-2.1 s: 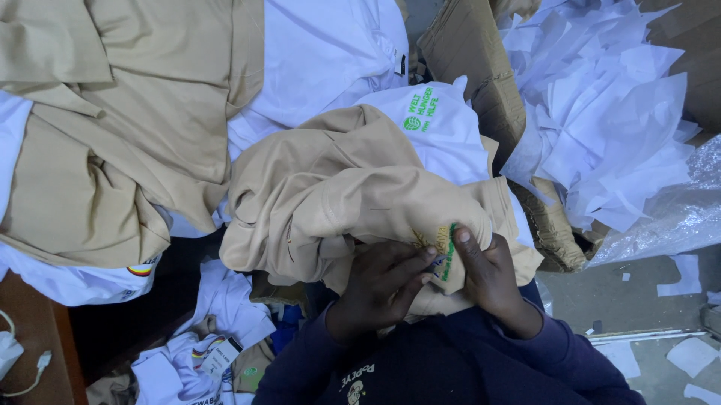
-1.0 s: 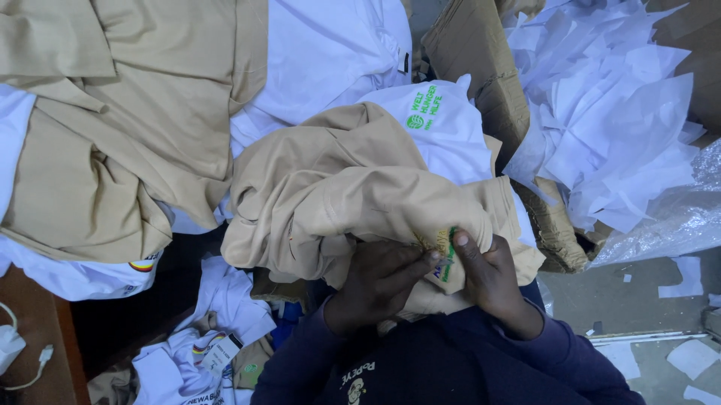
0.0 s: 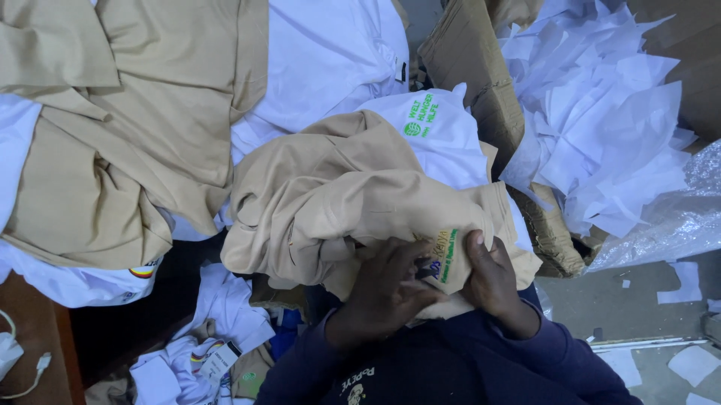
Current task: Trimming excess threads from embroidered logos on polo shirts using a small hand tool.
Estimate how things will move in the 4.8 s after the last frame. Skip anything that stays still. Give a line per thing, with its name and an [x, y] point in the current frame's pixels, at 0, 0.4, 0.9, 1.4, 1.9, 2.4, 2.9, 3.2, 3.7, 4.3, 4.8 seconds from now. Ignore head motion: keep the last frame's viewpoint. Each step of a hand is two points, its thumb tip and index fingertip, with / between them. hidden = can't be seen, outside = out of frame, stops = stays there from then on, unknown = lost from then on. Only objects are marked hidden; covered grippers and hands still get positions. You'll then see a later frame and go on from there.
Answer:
beige embroidered polo shirt: [366, 210] [366, 208] [366, 207] [365, 206] [367, 205] [367, 206] [367, 207] [368, 207] [368, 211] [375, 233] [376, 232]
small thread snips: [421, 266] [414, 244] [437, 237] [438, 236] [437, 239] [437, 237] [437, 243] [435, 244] hidden hidden hidden
left hand: [445, 301]/[430, 246] [429, 261]/[407, 201] [433, 253]/[441, 227] [433, 250]/[441, 230] [431, 253]/[439, 236] [432, 253]/[440, 232] [423, 252]/[437, 237] [417, 253]/[435, 238] [439, 334]/[432, 261] [365, 320]/[388, 299] [320, 288]/[324, 253]
right hand: [477, 231]/[441, 219] [469, 232]/[447, 219] [470, 219]/[453, 232] [469, 212]/[449, 227] [467, 214]/[450, 231] [466, 214]/[452, 230] [463, 215]/[450, 232] [460, 222]/[447, 238] [465, 265]/[449, 259] [528, 303]/[553, 296] [527, 296]/[516, 296]

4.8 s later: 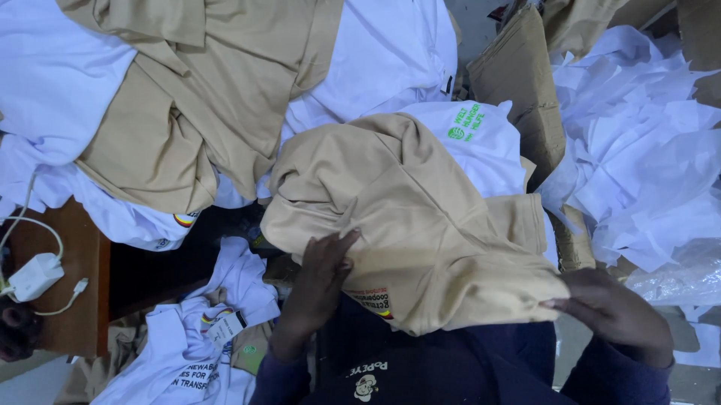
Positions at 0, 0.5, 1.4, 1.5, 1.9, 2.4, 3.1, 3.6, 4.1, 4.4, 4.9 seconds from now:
beige embroidered polo shirt: [408, 223] [422, 188] [420, 208] [421, 204] [420, 201] [431, 195] [431, 179] [411, 200] [423, 177] [425, 177] [419, 180]
small thread snips: hidden [312, 191] [342, 217] [346, 220] [361, 233] [389, 250] hidden hidden hidden [369, 194] [380, 220]
left hand: [350, 263]/[357, 233] [307, 186]/[314, 166] [412, 256]/[416, 252] [381, 255]/[391, 242] [366, 215]/[357, 177] [419, 252]/[403, 217] [358, 234]/[360, 224] [245, 214]/[253, 211] [429, 305]/[467, 304] [378, 176]/[369, 139] [368, 217]/[382, 179]
right hand: [551, 306]/[538, 306] [575, 175]/[563, 175] [456, 231]/[494, 262] [458, 223]/[482, 251] [478, 215]/[446, 230] [440, 275]/[420, 256] [542, 199]/[549, 180] [569, 242]/[586, 214] [496, 260]/[496, 217] [475, 273]/[468, 226] [475, 273]/[465, 227]

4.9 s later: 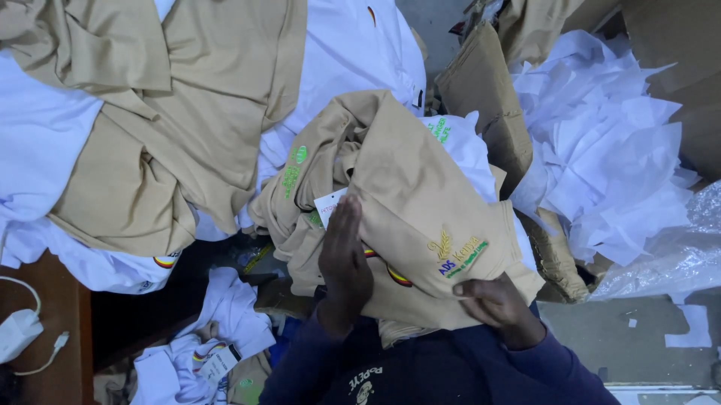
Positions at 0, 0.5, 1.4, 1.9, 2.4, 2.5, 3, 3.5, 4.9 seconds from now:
small thread snips: [357, 246] [369, 268] [429, 261] [428, 259] [427, 254] [427, 253] [427, 256] [431, 256] [432, 254]
left hand: [345, 242]/[356, 204] [384, 260]/[383, 233] [430, 275]/[426, 246] [431, 272]/[434, 251] [420, 265]/[426, 256] [418, 262]/[424, 256] [417, 257]/[423, 258] [410, 257]/[425, 256] [423, 263]/[430, 253]
right hand: [455, 289]/[443, 243] [459, 296]/[458, 292] [464, 274]/[454, 239] [465, 281]/[459, 239] [469, 280]/[459, 244] [467, 280]/[457, 242] [469, 282]/[455, 248] [466, 285]/[454, 248] [466, 284]/[459, 243]

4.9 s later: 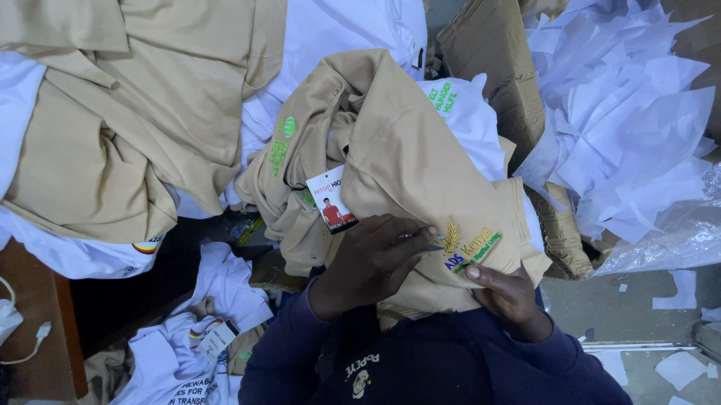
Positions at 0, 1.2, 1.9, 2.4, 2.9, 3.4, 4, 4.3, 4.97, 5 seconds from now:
beige embroidered polo shirt: [386, 171] [386, 174] [389, 176] [377, 189] [399, 183] [334, 270] [360, 171] [368, 213] [347, 296] [354, 293]
small thread snips: [435, 241] [435, 240] [437, 244] [433, 304] [332, 283] [184, 251] [203, 225] [210, 215] hidden hidden
left hand: [425, 251]/[433, 240] [423, 247]/[432, 241] [427, 254]/[434, 244] [454, 329]/[472, 291] [298, 181]/[298, 150] [202, 242]/[227, 224] [361, 203]/[365, 157] [223, 199]/[235, 180] [423, 326]/[443, 320] [422, 328]/[442, 323]
right hand: [469, 268]/[463, 225] [469, 272]/[464, 231] [475, 265]/[472, 219] [486, 256]/[485, 206] [542, 218]/[543, 193] [417, 245]/[439, 182] [514, 118]/[505, 113] [525, 183]/[510, 153] [443, 250]/[442, 214] [426, 244]/[430, 198]

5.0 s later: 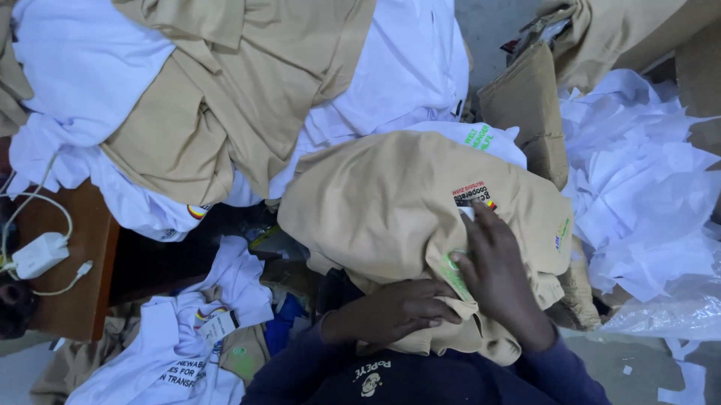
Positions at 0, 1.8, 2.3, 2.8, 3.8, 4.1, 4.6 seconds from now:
beige embroidered polo shirt: [422, 231] [551, 230] stops
beige embroidered polo shirt: hidden outside [237, 3] [269, 127] [428, 223] [424, 213] [414, 211]
small thread snips: hidden hidden hidden hidden [419, 232] [395, 259] [333, 183]
left hand: [442, 322]/[461, 321] outside [315, 57]/[330, 48] [463, 273]/[488, 277] [433, 235]/[423, 198] [426, 262]/[414, 210] [351, 172]/[342, 170]
right hand: [453, 252]/[463, 211] [437, 253]/[436, 223] [443, 247]/[441, 221] [500, 263]/[473, 245] [570, 249]/[542, 232] [521, 222]/[471, 212] [460, 295]/[462, 264]

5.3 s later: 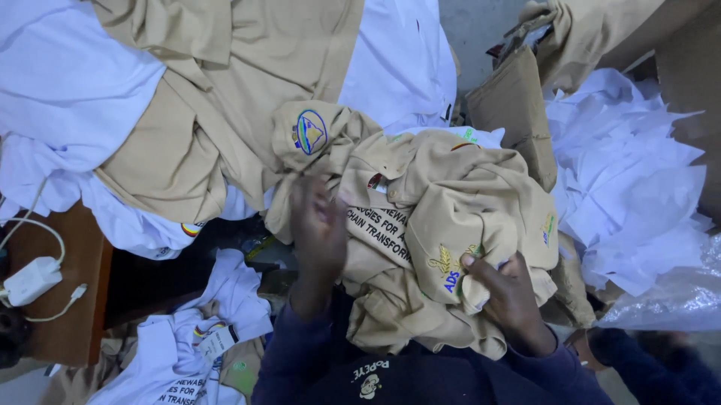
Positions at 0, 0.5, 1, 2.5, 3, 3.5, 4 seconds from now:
beige embroidered polo shirt: [406, 208] [411, 216] [416, 217] stops
small thread snips: [399, 251] [457, 297] [466, 300] [472, 299] [467, 293] stops
left hand: [344, 201]/[331, 169] [452, 307]/[458, 275] [448, 303]/[465, 295] [450, 311]/[470, 297] [442, 298]/[461, 291] [446, 307]/[466, 295] [452, 305]/[465, 290]
right hand: [463, 268]/[461, 266] [506, 283]/[511, 252] [508, 279]/[501, 283] [506, 276]/[499, 273] [506, 277]/[499, 260] [504, 276]/[493, 265] [506, 275]/[495, 270]

